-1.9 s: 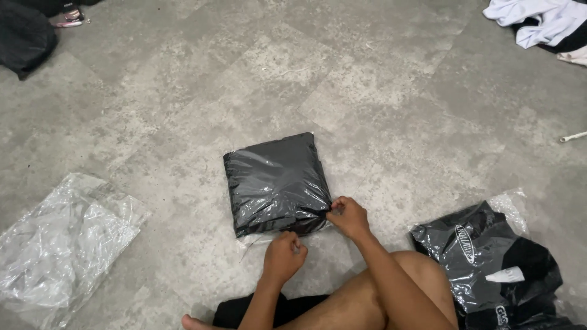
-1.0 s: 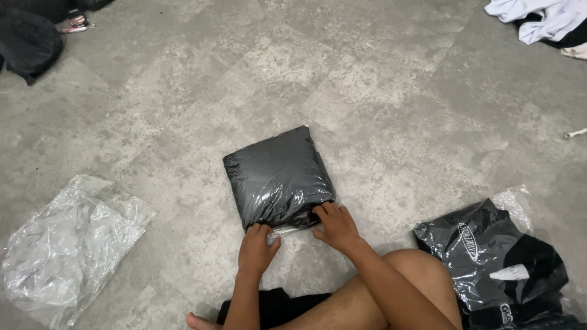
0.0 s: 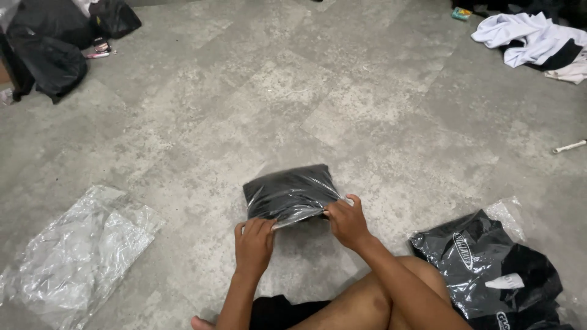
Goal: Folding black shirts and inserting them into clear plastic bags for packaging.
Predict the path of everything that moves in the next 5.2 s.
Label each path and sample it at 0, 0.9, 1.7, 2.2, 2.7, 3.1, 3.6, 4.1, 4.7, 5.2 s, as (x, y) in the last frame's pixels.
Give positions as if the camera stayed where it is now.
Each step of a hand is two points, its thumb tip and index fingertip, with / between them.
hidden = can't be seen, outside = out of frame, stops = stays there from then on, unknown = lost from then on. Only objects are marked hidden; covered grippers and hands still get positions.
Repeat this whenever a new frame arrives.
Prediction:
black shirt packed in clear plastic: (291, 195) (304, 248) (300, 239) (545, 239) (525, 283) (502, 279) (505, 280) (497, 282) (517, 288) hidden
left hand: (274, 228)/(274, 219) (254, 202)/(258, 225) (256, 247)/(256, 247) (488, 200)/(486, 196) (461, 261)/(455, 230) (451, 266)/(440, 234) (448, 266)/(438, 235) (452, 263)/(439, 238) (447, 250)/(434, 227) outside
right hand: (329, 210)/(326, 212) (309, 189)/(315, 191) (342, 237)/(343, 224) (559, 306)/(574, 298) (576, 303)/outside (561, 263)/(565, 269) (549, 254)/(542, 249) (540, 248)/(542, 261) (515, 223)/(527, 207) (311, 230)/(305, 213)

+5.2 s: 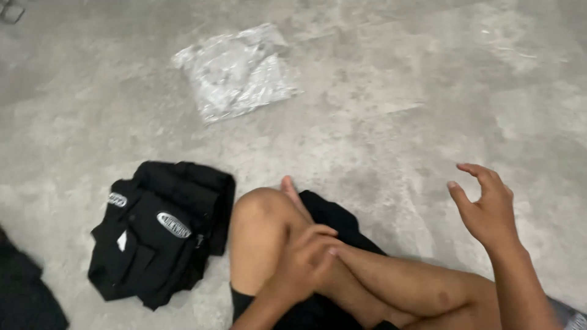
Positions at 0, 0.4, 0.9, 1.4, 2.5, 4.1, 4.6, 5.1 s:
folded black collared shirt: (147, 240) (127, 266) (137, 274) (137, 270) (154, 265) (179, 238) (427, 202) (515, 254)
left hand: (331, 255)/(338, 247) (99, 309)/(87, 305) outside/(124, 327) outside (169, 302)/(177, 292) (170, 276)/(157, 275) (384, 199)/(375, 183) (483, 232)/(478, 217)
right hand: (454, 188)/(461, 170) (204, 196)/(204, 186) (177, 243)/(185, 225) (178, 243)/(181, 239) (188, 219)/(185, 203) (203, 215)/(217, 217) (482, 237)/(481, 225) (565, 296)/(554, 290)

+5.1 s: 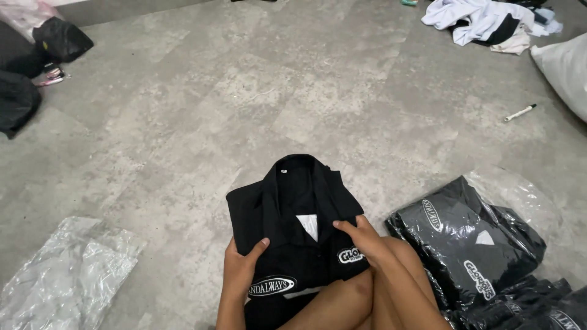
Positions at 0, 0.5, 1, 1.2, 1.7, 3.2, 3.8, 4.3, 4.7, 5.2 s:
folded black collared shirt: (296, 231) (278, 224) (281, 226) (280, 228) (276, 221) stops
clear plastic bag: (72, 275) (72, 275) (69, 286) (91, 278) (274, 214) (288, 230) (272, 218) (278, 205) (288, 196) (268, 240)
left hand: (264, 243)/(259, 233) (149, 271)/(130, 271) (108, 306)/(96, 294) (136, 274)/(131, 268) (286, 265)/(288, 255) (209, 239)/(209, 243) (190, 241)/(192, 246) (217, 244)/(201, 239) (292, 272)/(272, 251) (219, 241)/(222, 245)
right hand: (338, 224)/(337, 223) (315, 227)/(323, 208) (323, 227)/(326, 210) (322, 226)/(325, 209) (333, 202)/(315, 214) (336, 201)/(330, 200) (326, 216)/(324, 207) (358, 190)/(350, 199) (310, 232)/(307, 223) (304, 246)/(297, 240)

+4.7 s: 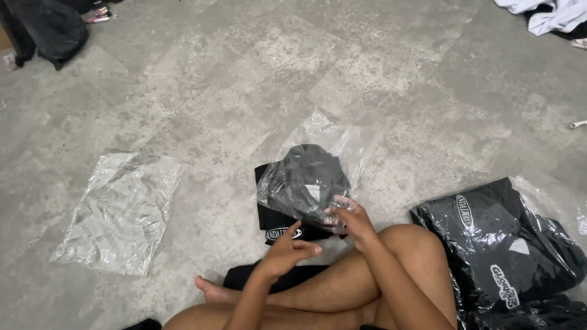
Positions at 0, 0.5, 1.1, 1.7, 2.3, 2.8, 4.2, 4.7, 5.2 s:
folded black collared shirt: (304, 195) (304, 195) (304, 195) (304, 195) (304, 195) (300, 189) (324, 194) (324, 197) (310, 204)
clear plastic bag: (316, 171) (289, 211) (284, 204) (275, 202) (273, 228) (261, 226) (209, 191) stops
left hand: (311, 246)/(293, 222) (244, 203)/(245, 208) (235, 206)/(239, 209) (220, 210)/(224, 212) (271, 204)/(258, 193) (250, 211)/(240, 204) (294, 202)/(284, 188) (297, 207)/(292, 203) (282, 197)/(293, 199)
right hand: (335, 211)/(332, 202) (326, 223)/(319, 216) (337, 199)/(338, 197) (333, 202)/(335, 203) (327, 217)/(325, 221) (338, 188)/(327, 175) (351, 186)/(343, 172) (359, 192)/(351, 169) (309, 225)/(306, 184)

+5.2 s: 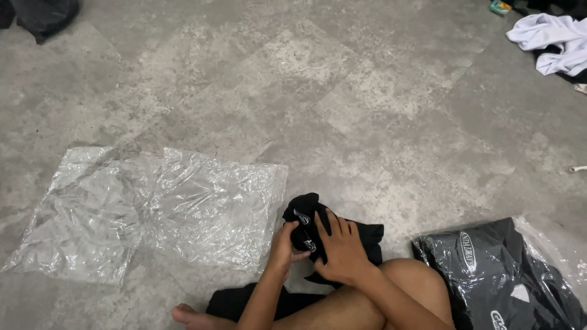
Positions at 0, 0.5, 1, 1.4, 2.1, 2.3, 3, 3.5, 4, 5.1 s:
folded black collared shirt: (330, 238) (351, 216) (337, 239) (328, 231) (297, 226) (295, 229) (298, 228) (285, 229) (306, 224) (314, 214)
clear plastic bag: (216, 209) (221, 212) (233, 209) (253, 179) (272, 201) (271, 210) (278, 211) (269, 211) (296, 206) (316, 217)
left hand: (295, 223)/(304, 225) (275, 240)/(258, 217) (265, 224)/(269, 211) (284, 233)/(287, 212) (320, 253)/(315, 228) (257, 229)/(244, 222) (260, 230)/(259, 246) (319, 244)/(311, 219) (260, 226)/(252, 230) (315, 247)/(292, 227)
right hand: (320, 256)/(320, 211) (337, 219)/(343, 197) (322, 245)/(314, 222) (315, 232)/(310, 204) (315, 225)/(320, 192) (329, 237)/(332, 210) (322, 236)/(323, 223) (309, 263)/(308, 248) (324, 239)/(327, 224) (325, 237)/(335, 225)

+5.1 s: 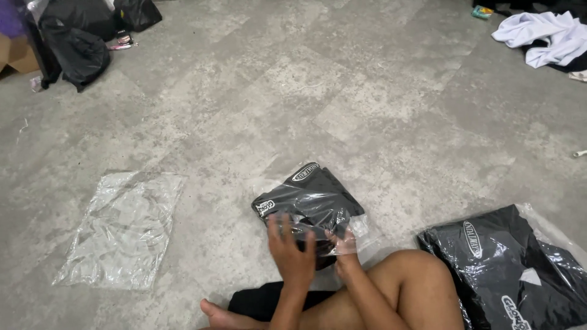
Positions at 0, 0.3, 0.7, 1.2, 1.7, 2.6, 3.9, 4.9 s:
folded black collared shirt: (309, 209) (313, 207) (327, 201) (333, 195) (312, 193) (299, 202) stops
clear plastic bag: (312, 211) (315, 217) (325, 210) (333, 206) (315, 202) (313, 212) (297, 207) (298, 207)
left hand: (314, 240)/(292, 223) (293, 238)/(299, 239) (338, 270)/(344, 270) (311, 252)/(310, 249) (284, 246)/(274, 245) (273, 244)/(270, 241) (307, 269)/(302, 249) (309, 262)/(303, 251)
right hand: (326, 234)/(336, 223) (336, 229)/(342, 212) (346, 215)/(340, 215) (335, 221)/(356, 212) (320, 240)/(303, 217) (364, 211)/(361, 206) (332, 263)/(331, 258) (328, 245)/(328, 245)

